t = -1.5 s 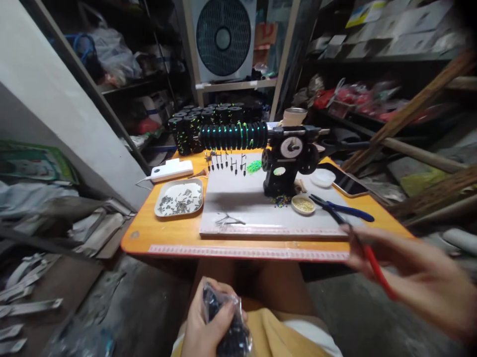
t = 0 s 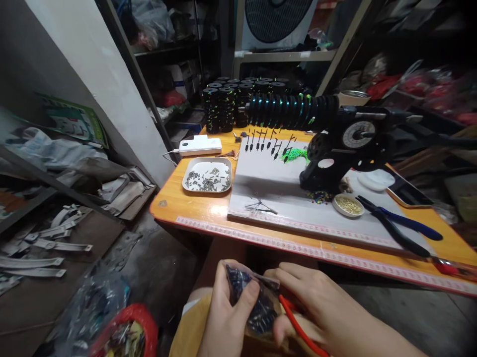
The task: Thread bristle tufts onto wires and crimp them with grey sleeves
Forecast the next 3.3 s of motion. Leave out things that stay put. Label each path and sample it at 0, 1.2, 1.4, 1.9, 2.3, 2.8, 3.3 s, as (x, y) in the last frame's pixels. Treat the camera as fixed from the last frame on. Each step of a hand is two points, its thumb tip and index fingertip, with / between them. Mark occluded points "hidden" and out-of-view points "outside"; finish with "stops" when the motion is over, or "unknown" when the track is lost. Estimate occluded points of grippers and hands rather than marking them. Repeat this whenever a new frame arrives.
red-handled scissors: (289, 309) (460, 235) (453, 237) (453, 237) hidden hidden hidden
small clear bag of grey sleeves: (252, 300) (257, 297) (267, 305) (233, 295) (198, 281) (191, 241) (188, 251)
left hand: (251, 276)/(248, 274) (248, 267)/(242, 261) (253, 273)/(248, 266) (218, 261)/(220, 257) (185, 245)/(192, 241) (171, 212)/(178, 204) (170, 228)/(176, 217)
right hand: (265, 324)/(270, 299) (467, 222)/(442, 215) (367, 281)/(336, 271) (234, 284)/(221, 265) (204, 268)/(198, 268) (183, 196)/(172, 203) (212, 186)/(213, 182)

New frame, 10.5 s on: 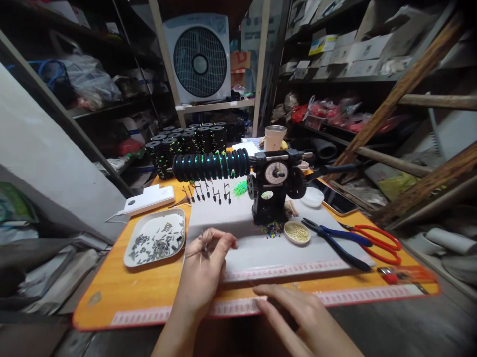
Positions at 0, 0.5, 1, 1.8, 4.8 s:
bundle of thin grey wires: (201, 248) (186, 309) (188, 279) (209, 260) hidden
left hand: (232, 232)/(232, 248) (217, 291)/(218, 313) (186, 272)/(193, 263) (218, 247)/(216, 258) unknown
right hand: (268, 298)/(253, 295) (247, 302)/(222, 288) (216, 251)/(214, 260) (220, 242)/(217, 251) (232, 244)/(221, 248)

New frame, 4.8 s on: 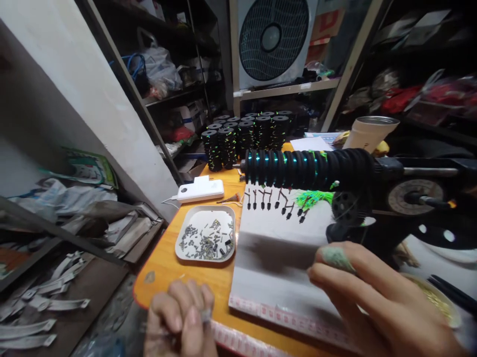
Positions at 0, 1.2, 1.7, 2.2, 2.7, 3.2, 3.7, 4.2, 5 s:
bundle of thin grey wires: hidden (261, 283) (269, 290) (270, 295) (260, 302) (257, 313) (244, 311) (234, 308) (280, 281)
right hand: (329, 299)/(303, 292) (321, 308)/(338, 325) (320, 299)/(338, 315) (320, 289)/(328, 307) (314, 286)/(308, 297) (339, 332)/(313, 311) (356, 209)/(342, 210) (298, 333)/(284, 316) (317, 273)/(316, 283)

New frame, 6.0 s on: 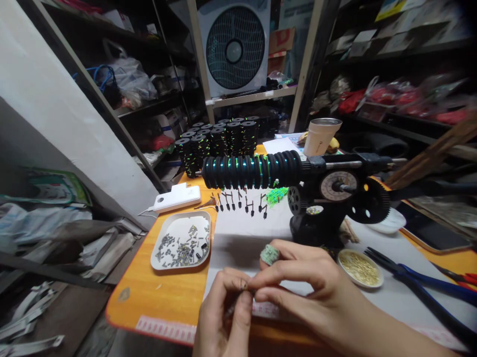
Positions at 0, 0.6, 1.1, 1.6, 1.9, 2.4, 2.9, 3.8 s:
orange-tipped wire bundle: (207, 204) (207, 204) (207, 204) (212, 202) (194, 206) (237, 288) (240, 298) (200, 309)
right hand: (258, 288)/(249, 295) (272, 285)/(267, 296) (278, 286)/(273, 296) (265, 281)/(255, 296) (264, 271)/(257, 286) (257, 276)/(251, 284) (257, 287)/(251, 296) (258, 295)/(247, 308)

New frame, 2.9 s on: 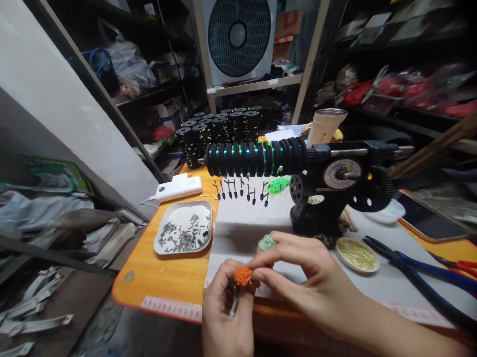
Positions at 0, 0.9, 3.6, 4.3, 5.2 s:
orange-tipped wire bundle: (241, 278) (202, 287) (205, 280) (231, 253) (231, 253)
left hand: (256, 272)/(255, 281) (227, 276)/(228, 298) (213, 271)/(218, 268) (249, 268)/(248, 277) (262, 267)/(259, 282)
right hand: (258, 268)/(252, 276) (258, 275)/(248, 287) (289, 280)/(289, 299) (264, 278)/(256, 285) (264, 260)/(258, 273)

